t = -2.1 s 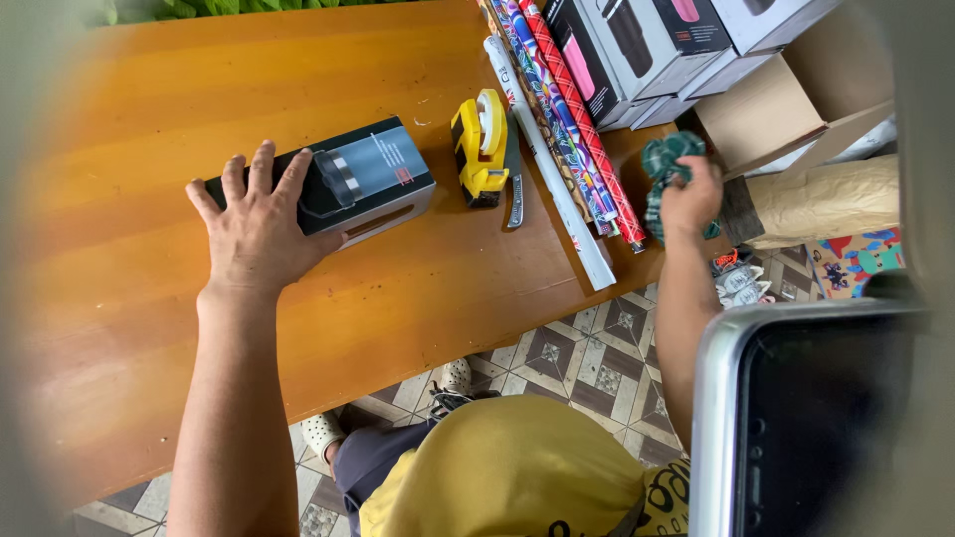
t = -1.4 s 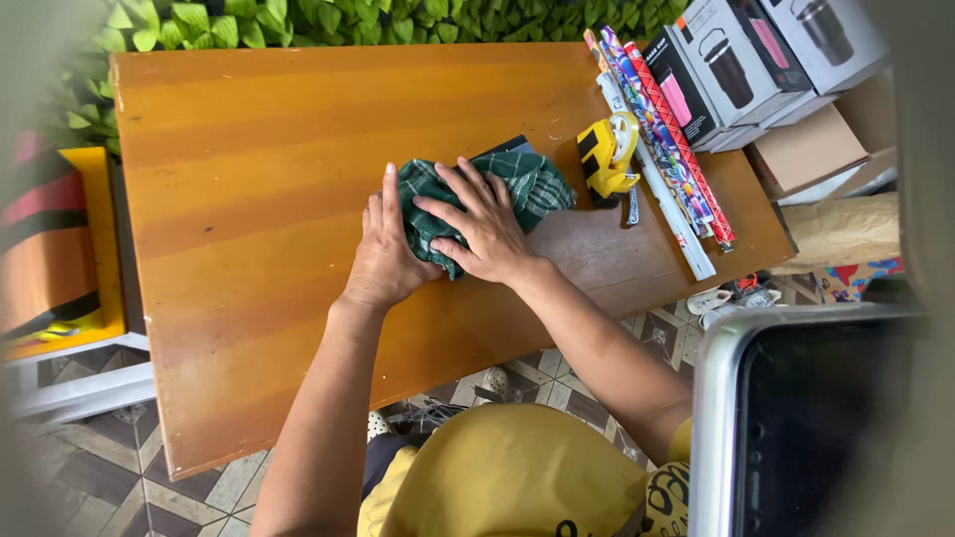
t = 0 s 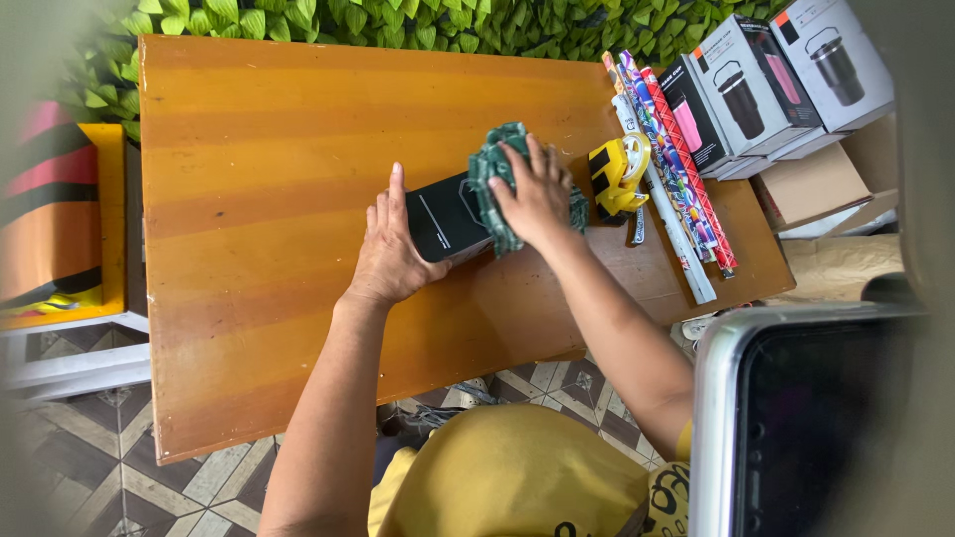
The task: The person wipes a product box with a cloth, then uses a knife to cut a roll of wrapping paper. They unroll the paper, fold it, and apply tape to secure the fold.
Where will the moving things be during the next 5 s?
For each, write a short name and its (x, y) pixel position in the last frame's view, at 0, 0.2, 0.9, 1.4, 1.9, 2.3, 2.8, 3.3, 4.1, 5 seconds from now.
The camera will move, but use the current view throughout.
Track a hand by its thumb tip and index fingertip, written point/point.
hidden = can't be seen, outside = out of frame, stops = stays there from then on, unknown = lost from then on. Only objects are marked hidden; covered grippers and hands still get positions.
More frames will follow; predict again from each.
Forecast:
black and gray box picturing a blue tumbler: (470, 212) (480, 193) (475, 209) (443, 209) (502, 196) (518, 184) (502, 191) (499, 198) (491, 173) (514, 100)
green plaid cloth: (519, 186) (486, 208) (513, 187) (494, 194) (519, 201) (510, 219) (498, 222) (504, 218) (520, 197) (511, 227)
left hand: (443, 267)/(392, 167) (441, 252)/(395, 159) (451, 263)/(395, 165) (416, 270)/(346, 170) (469, 263)/(421, 170) (472, 248)/(435, 164) (463, 262)/(403, 169) (465, 267)/(407, 174) (472, 228)/(445, 176) (488, 200)/(437, 155)
right hand: (490, 181)/(502, 143) (433, 247)/(426, 205) (478, 191)/(482, 148) (447, 201)/(456, 152) (480, 205)/(476, 166) (459, 234)/(450, 196) (456, 230)/(450, 189) (459, 205)/(460, 168) (499, 209)/(494, 180) (552, 180)/(522, 154)

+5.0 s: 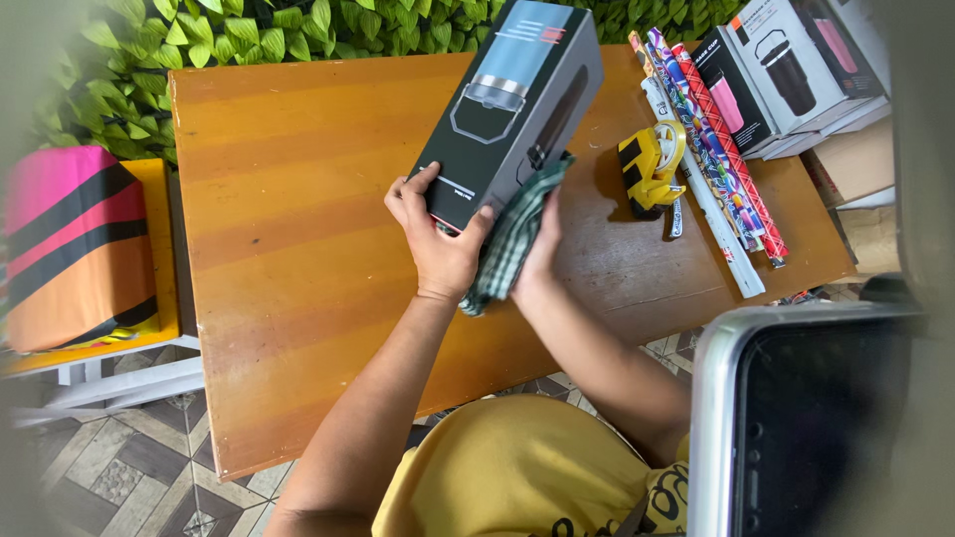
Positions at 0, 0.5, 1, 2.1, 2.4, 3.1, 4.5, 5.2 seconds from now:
black and gray box picturing a blue tumbler: (510, 107) (523, 143) (469, 207) (432, 201) (440, 200) (452, 213) (485, 218) (457, 193)
green plaid cloth: (515, 236) (540, 227) (557, 215) (483, 174) (546, 153) (488, 155) (516, 124) (532, 196)
left hand: (487, 212)/(433, 168) (485, 236)/(447, 174) (436, 264)/(429, 200) (425, 248)/(372, 168) (427, 250)/(373, 165) (443, 258)/(369, 162) (449, 277)/(423, 190) (402, 226)/(358, 176)
right hand: (555, 187)/(525, 159) (569, 153)/(524, 138) (547, 154)/(540, 150) (465, 182)/(444, 159) (545, 104)/(541, 82) (448, 198)/(422, 181) (486, 114)/(494, 123) (553, 145)/(528, 147)

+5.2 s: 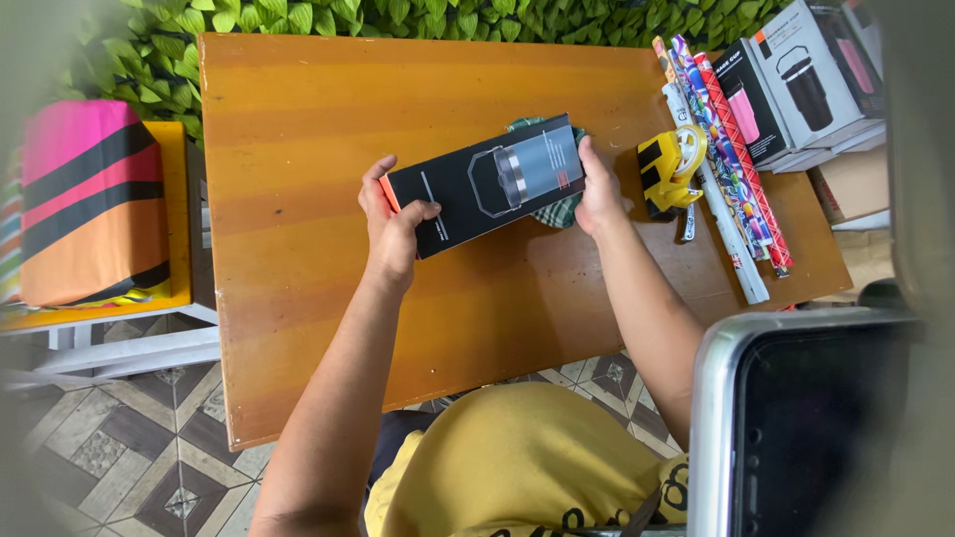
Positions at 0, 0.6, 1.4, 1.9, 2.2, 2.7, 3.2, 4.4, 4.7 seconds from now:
black and gray box picturing a blue tumbler: (485, 185) (491, 191) (469, 120) (472, 149) (471, 148) (457, 119) (454, 105) (683, 235) (744, 203)
green plaid cloth: (555, 194) (567, 214) (739, 207) (761, 210) (759, 214) (771, 205) (839, 201) stops
yellow and black tape dispenser: (670, 170) (670, 170) (670, 170) (670, 170) (670, 170) (670, 170) (670, 170) (670, 170) (731, 145)
left hand: (432, 212)/(391, 160) (432, 209)/(400, 160) (429, 156)/(389, 155) (439, 166)/(396, 169) (437, 170)/(393, 170) (427, 160)/(392, 166) (433, 156)/(392, 162) (623, 189)/(595, 148) (627, 221)/(608, 181)
right hand: (582, 145)/(555, 145) (593, 146)/(569, 141) (811, 168)/(841, 148) (651, 217)/(648, 212) (667, 213)/(676, 201) (816, 191)/(857, 183) (535, 201)/(541, 161) (754, 292)/(736, 266) (801, 267)/(777, 249)

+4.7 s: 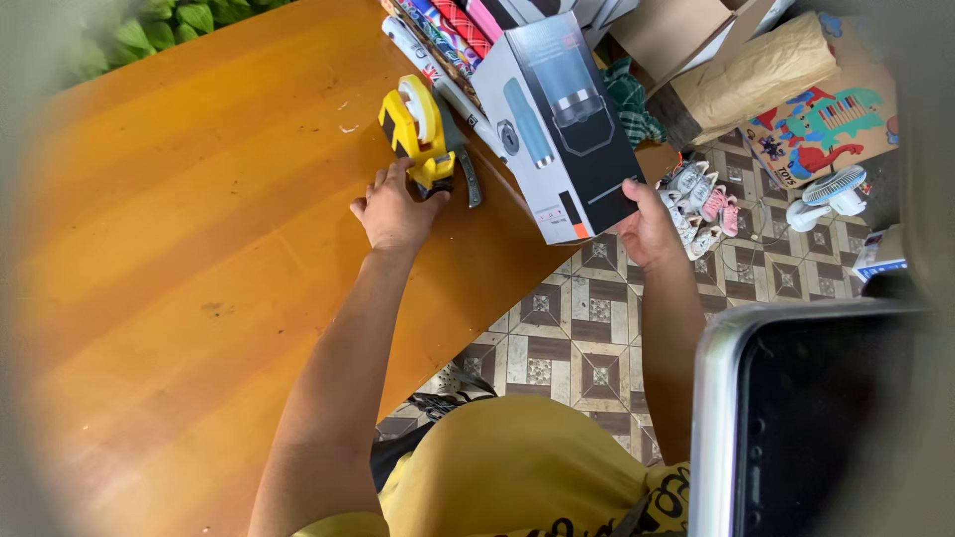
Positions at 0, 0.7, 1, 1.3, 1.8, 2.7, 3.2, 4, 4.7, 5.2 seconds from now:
black and gray box picturing a blue tumbler: (560, 131) (447, 173) (454, 189) (439, 203) (386, 233) (331, 248) (390, 286) stops
yellow and black tape dispenser: (416, 134) (333, 47) (285, 140) stops
white Union Jack wrapping paper roll: (455, 98) (455, 98) (455, 98) (455, 98) (434, 142) (144, 225) (199, 289) (143, 287) (89, 440) (136, 441)
steel kitchen knife: (461, 155) (461, 155) (461, 155) (461, 155) (461, 155) (461, 155) (461, 155) (496, 114) (331, 204) (268, 262)
left hand: (445, 200)/(409, 164) (338, 110)/(322, 105) (359, 134)/(329, 116) (432, 199)/(376, 151) (358, 196)/(314, 166) (184, 195)/(182, 187) (240, 242)/(258, 241) (216, 254)/(223, 249) (247, 324)/(235, 312) (244, 377)/(267, 369)
right hand: (631, 184)/(611, 166) (518, 225)/(521, 201) (519, 232)/(519, 203) (515, 212)/(511, 203) (515, 226)/(528, 194) (368, 286)/(374, 200) (502, 130)/(495, 117) (527, 155)/(523, 106) (349, 286)/(347, 245) (312, 302)/(314, 278)

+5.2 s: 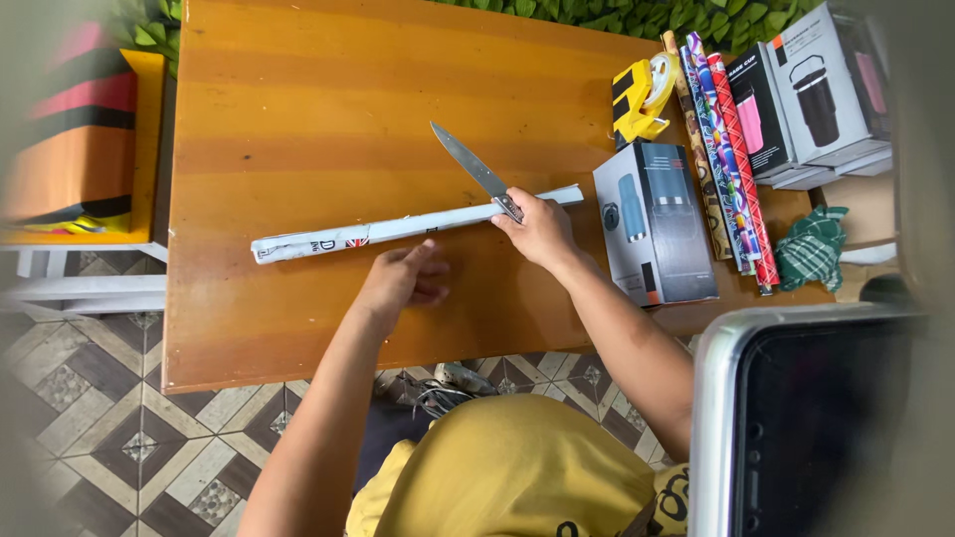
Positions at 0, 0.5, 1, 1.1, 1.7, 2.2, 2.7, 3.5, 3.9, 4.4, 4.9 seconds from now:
white Union Jack wrapping paper roll: (418, 224) (440, 212) (408, 152) (416, 160) (366, 148) (331, 236) (315, 235) (310, 225) stops
steel kitchen knife: (479, 173) (465, 175) (412, 232) (423, 217) (497, 179) (490, 186) (437, 174) (387, 136) (344, 133) (351, 141) (330, 134)
left hand: (430, 243)/(438, 250) (372, 242)/(360, 232) (389, 228)/(359, 210) (397, 234)/(367, 206) (391, 198)/(407, 181) (394, 209)/(388, 183) (387, 215)/(387, 182) (386, 222)/(396, 199) (384, 234)/(393, 199) stops
right hand: (495, 218)/(504, 203) (517, 203)/(530, 196) (478, 272)/(483, 262) (484, 265)/(482, 260) (512, 243)/(500, 243) (511, 257)/(518, 252) (492, 236)/(497, 230) (483, 192)/(484, 183) (487, 186)/(470, 183) (490, 183)/(459, 187) (504, 184)/(469, 184)

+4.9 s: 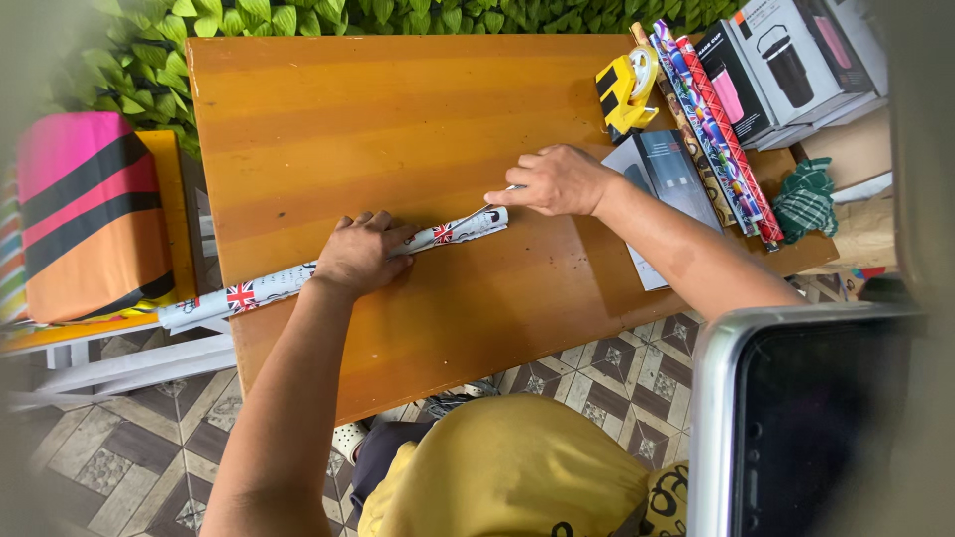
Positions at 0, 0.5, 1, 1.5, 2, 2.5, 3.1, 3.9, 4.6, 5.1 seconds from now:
steel kitchen knife: (472, 218) (481, 224) (484, 229) (484, 231) (485, 218) (496, 215) (486, 225) (528, 234) (512, 251) (483, 265)
right hand: (522, 195)/(489, 200) (530, 205)/(504, 206) (521, 214)/(499, 216) (518, 214)/(493, 218) (521, 207)/(495, 209) (539, 200)/(510, 204) (528, 207)/(505, 210) (556, 218)/(550, 219) (538, 253)/(536, 255) (509, 266)/(507, 266)

